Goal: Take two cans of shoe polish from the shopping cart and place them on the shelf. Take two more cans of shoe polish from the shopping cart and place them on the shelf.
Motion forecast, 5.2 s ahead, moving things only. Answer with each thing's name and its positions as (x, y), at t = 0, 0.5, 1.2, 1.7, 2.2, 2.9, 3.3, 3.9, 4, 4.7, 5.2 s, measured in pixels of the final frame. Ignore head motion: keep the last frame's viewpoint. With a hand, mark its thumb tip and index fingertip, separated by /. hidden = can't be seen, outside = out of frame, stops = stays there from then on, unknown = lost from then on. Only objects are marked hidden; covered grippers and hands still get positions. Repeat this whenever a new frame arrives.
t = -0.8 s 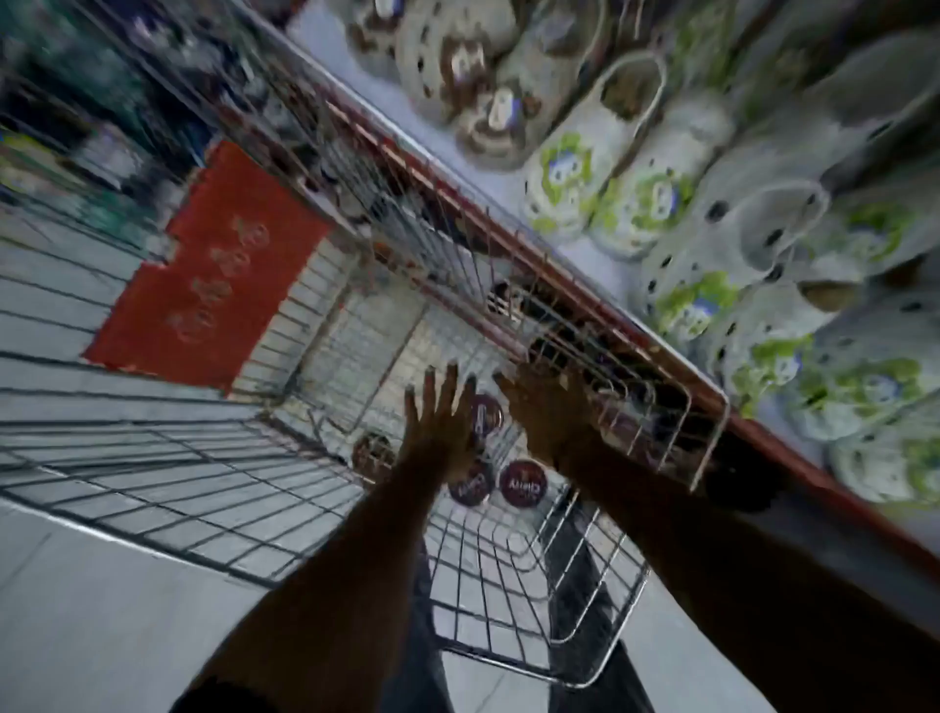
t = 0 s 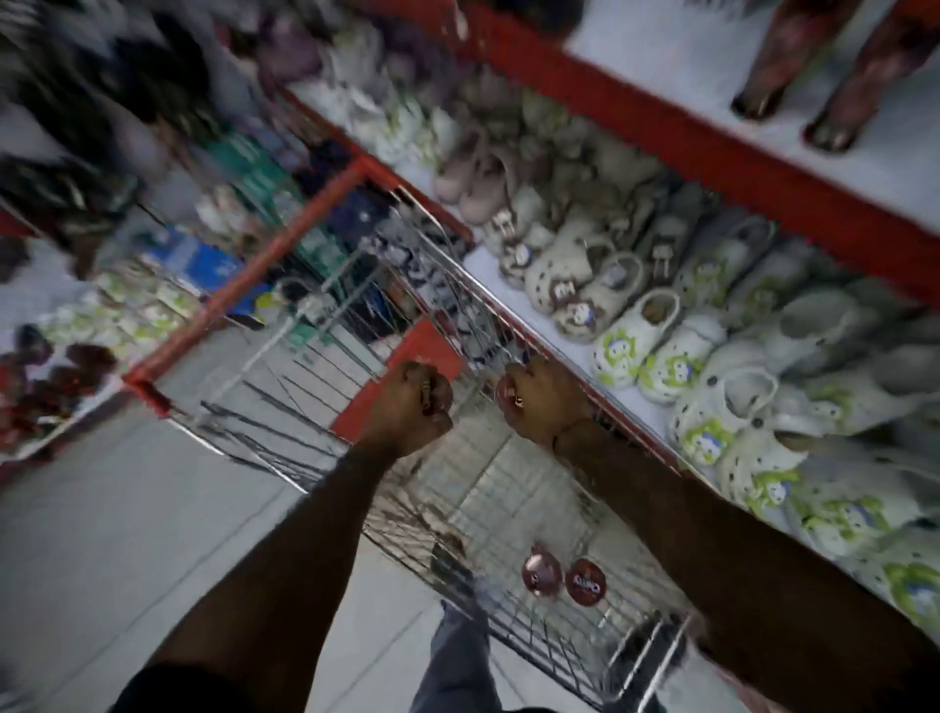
round dark red shoe polish tin: (435, 394) (503, 178) outside outside outside stops
round dark red shoe polish tin: (511, 395) (611, 177) outside outside outside stops
round dark red shoe polish tin: (542, 573) (542, 573) (542, 573) (542, 573) (542, 573) (542, 573) (521, 510) (470, 360) (484, 303) outside outside
round dark red shoe polish tin: (586, 582) (586, 582) (586, 582) (586, 582) (586, 582) (586, 582) (574, 520) (546, 368) (569, 309) outside outside
left hand: (441, 423)/(434, 386) (538, 226)/(514, 150) outside outside outside (559, 544)/(560, 516) (545, 588)/(547, 537) (484, 377)/(470, 331) (499, 332)/(481, 284) outside outside
right hand: (508, 398)/(515, 375) (617, 213)/(646, 136) outside outside outside (586, 547)/(587, 510) (573, 574)/(569, 536) (532, 395)/(555, 339) (545, 345)/(576, 278) outside outside

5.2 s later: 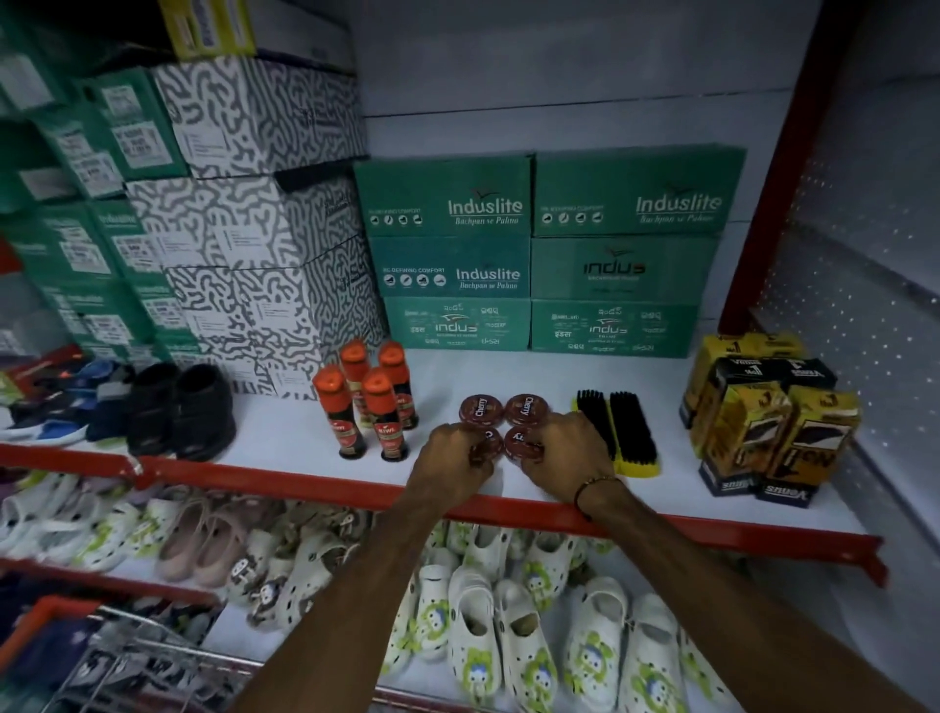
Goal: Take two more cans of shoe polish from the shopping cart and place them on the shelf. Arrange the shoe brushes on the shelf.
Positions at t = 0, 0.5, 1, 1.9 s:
left hand: (488, 461)/(490, 459) (476, 429)/(495, 407) (476, 429)/(495, 405) (596, 478)/(593, 417)
right hand: (520, 453)/(532, 450) (532, 434)/(514, 409) (531, 434)/(516, 412) (639, 475)/(615, 418)

